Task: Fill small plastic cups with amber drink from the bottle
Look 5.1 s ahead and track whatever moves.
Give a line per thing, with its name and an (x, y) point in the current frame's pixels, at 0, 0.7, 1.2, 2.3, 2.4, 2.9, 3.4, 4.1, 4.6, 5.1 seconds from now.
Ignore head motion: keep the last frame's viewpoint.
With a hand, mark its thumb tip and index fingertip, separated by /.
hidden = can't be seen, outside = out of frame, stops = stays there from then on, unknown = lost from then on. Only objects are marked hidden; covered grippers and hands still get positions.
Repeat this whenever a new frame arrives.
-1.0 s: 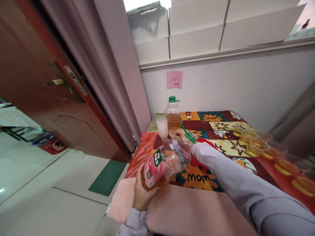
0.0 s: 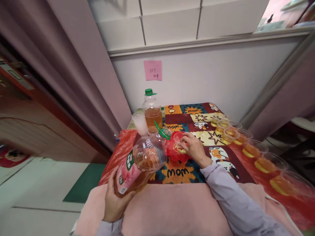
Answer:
large drink bottle with pink label and green handle: (140, 163) (139, 165) (145, 162) (147, 161) (145, 163) (144, 165) (144, 164) stops
right hand: (179, 143)/(180, 143) (178, 144)/(183, 130) (167, 166)/(166, 142) (167, 160)/(166, 142) (167, 160)/(166, 143) (168, 159)/(166, 143) (170, 157)/(165, 144) stops

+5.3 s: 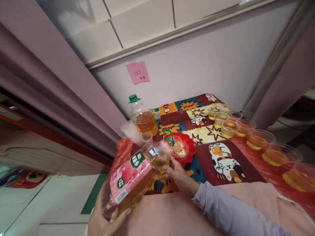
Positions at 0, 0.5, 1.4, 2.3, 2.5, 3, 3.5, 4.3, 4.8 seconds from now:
large drink bottle with pink label and green handle: (134, 178) (135, 177) (135, 177) (135, 177) (134, 177) (135, 177) (135, 177) (141, 176) (132, 182)
left hand: (130, 202)/(111, 178) (129, 203)/(111, 179) (130, 204)/(110, 180) (130, 205)/(111, 180) (129, 205)/(111, 180) (130, 205)/(111, 179) (131, 203)/(113, 178) (138, 202)/(116, 182) (135, 207)/(114, 178)
right hand: (162, 166)/(158, 152) (162, 166)/(158, 152) (162, 165)/(159, 152) (162, 166)/(159, 152) (162, 165)/(159, 152) (162, 165)/(159, 152) (162, 165)/(159, 151) (158, 176)/(160, 148) (141, 207)/(146, 158)

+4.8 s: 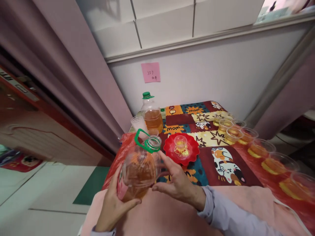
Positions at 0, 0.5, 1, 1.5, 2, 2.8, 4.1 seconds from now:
large drink bottle with pink label and green handle: (139, 170) (132, 174) (132, 171) (134, 169) (133, 169) (133, 172) (137, 171)
small clear plastic cup: (181, 144) (181, 144) (183, 138) (242, 138) (241, 146) (241, 150) (241, 150)
small clear plastic cup: (154, 133) (154, 133) (154, 133) (154, 133) (154, 133) (154, 133) (175, 140)
left hand: (139, 195)/(120, 166) (134, 192)/(120, 172) (136, 189)/(119, 168) (137, 187)/(118, 166) (138, 186)/(119, 166) (136, 190)/(117, 170) (138, 190)/(119, 169)
right hand: (150, 192)/(156, 150) (179, 147)/(179, 134) (180, 140)/(183, 132) (237, 141)/(242, 132) (237, 145)/(241, 141) (187, 140)/(188, 136) (175, 139)/(179, 138)

